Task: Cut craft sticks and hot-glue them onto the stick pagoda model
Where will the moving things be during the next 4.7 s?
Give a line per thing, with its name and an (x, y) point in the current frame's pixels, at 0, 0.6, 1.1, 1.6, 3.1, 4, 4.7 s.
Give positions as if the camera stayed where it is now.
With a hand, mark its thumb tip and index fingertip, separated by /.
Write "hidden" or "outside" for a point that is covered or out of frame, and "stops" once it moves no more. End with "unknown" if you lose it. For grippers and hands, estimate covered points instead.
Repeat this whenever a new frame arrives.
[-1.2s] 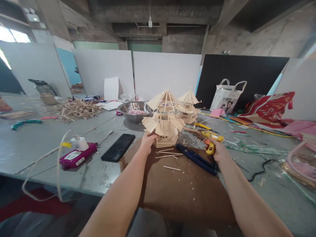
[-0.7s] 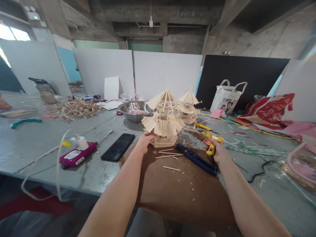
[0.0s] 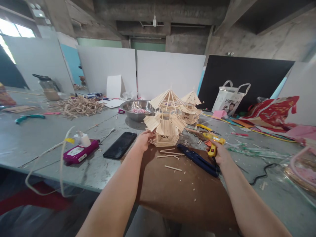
left hand: (154, 136)/(153, 133) (150, 135)/(148, 131) (152, 134)/(150, 133) (152, 134)/(150, 134) (158, 137)/(153, 133) (157, 137)/(145, 128) (165, 156)/(164, 157)

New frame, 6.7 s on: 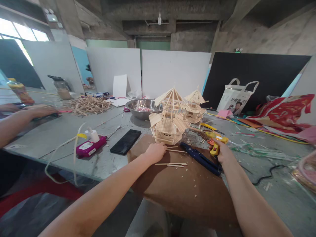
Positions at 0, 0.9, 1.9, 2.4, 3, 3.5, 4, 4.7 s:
thin wooden craft stick: (176, 151) (162, 110) (166, 102) stops
left hand: (166, 151)/(165, 151) (156, 116)/(158, 117) (165, 107)/(163, 111) (165, 106)/(165, 109) (166, 106)/(165, 109) (166, 106)/(165, 109) (167, 105)/(166, 108) (164, 107)/(163, 111)

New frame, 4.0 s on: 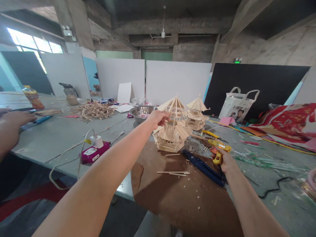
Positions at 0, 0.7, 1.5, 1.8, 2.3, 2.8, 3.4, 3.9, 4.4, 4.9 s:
thin wooden craft stick: (170, 108) (170, 109) (172, 110) (172, 111) (172, 109) (172, 109) (172, 109) (172, 110) (173, 115) (181, 135)
left hand: (170, 113)/(170, 116) (168, 115)/(167, 119) (171, 120)/(171, 120) (170, 118)/(169, 118) (170, 117)/(169, 116) (170, 118)/(169, 117) (171, 118)/(170, 117) (169, 117)/(171, 118) (169, 122)/(170, 123) (177, 145)/(175, 148)
right hand: (214, 147)/(214, 146) (214, 147)/(215, 147) (214, 147)/(215, 147) (215, 148)/(214, 147) (214, 147)/(215, 147) (214, 147)/(215, 147) (214, 148)/(214, 147) (214, 147)/(215, 147) (216, 147)/(215, 146) (223, 146)/(222, 147)

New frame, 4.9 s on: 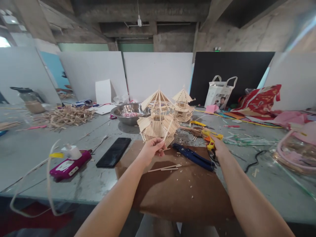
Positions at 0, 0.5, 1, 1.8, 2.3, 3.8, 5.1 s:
yellow hot glue gun: (211, 137) (214, 137) (214, 139) (215, 142) stops
dark blue cutting pliers: (194, 157) (194, 157) (194, 157) (194, 157) (188, 153) (205, 135) (186, 141)
thin wooden craft stick: (168, 130) (171, 139) (171, 138) (174, 150) (166, 144) (187, 155) (173, 143)
left hand: (165, 142)/(163, 145) (167, 147)/(165, 149) (168, 147)/(166, 149) (173, 153)/(172, 156) (167, 148)/(164, 154) (187, 158)/(183, 163) (176, 144)/(175, 150)

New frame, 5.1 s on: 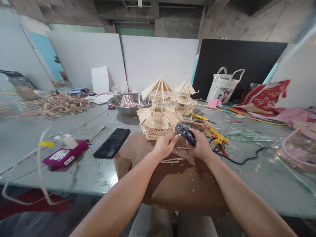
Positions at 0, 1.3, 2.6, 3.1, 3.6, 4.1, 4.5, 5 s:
dark blue cutting pliers: (187, 134) (186, 134) (190, 134) (195, 132) (200, 131) (196, 133) stops
thin wooden craft stick: (175, 136) (176, 135) (180, 138) (183, 140) (162, 112) (158, 98) (158, 95) (158, 94)
left hand: (178, 137)/(176, 144) (177, 136)/(175, 142) (181, 139)/(180, 144) (181, 143)/(181, 145) (162, 120)/(164, 122) (160, 106)/(159, 109) (160, 102)/(157, 107) (158, 100)/(159, 102)
right hand: (189, 142)/(187, 131) (188, 143)/(187, 136) (188, 140)/(188, 133) (190, 137)/(190, 133) (193, 135)/(195, 127) (191, 138)/(193, 128) stops

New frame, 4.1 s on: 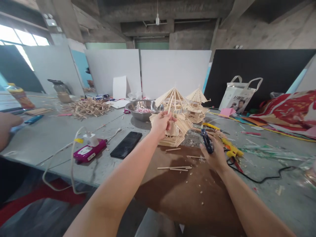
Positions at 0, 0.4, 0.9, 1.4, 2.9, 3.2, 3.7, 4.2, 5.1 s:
dark blue cutting pliers: (207, 142) (205, 142) (205, 142) (205, 143) (205, 143) (205, 143) (204, 143) (205, 141) (200, 142)
thin wooden craft stick: (171, 105) (171, 103) (171, 101) (171, 101) (171, 100) (171, 101) (171, 105) (191, 139) (187, 143)
left hand: (172, 112)/(171, 116) (173, 109)/(170, 114) (171, 107)/(172, 109) (171, 106)/(172, 109) (170, 108)/(173, 109) (170, 108)/(173, 109) (169, 113)/(171, 115) (184, 146)/(184, 147) (182, 148)/(183, 148)

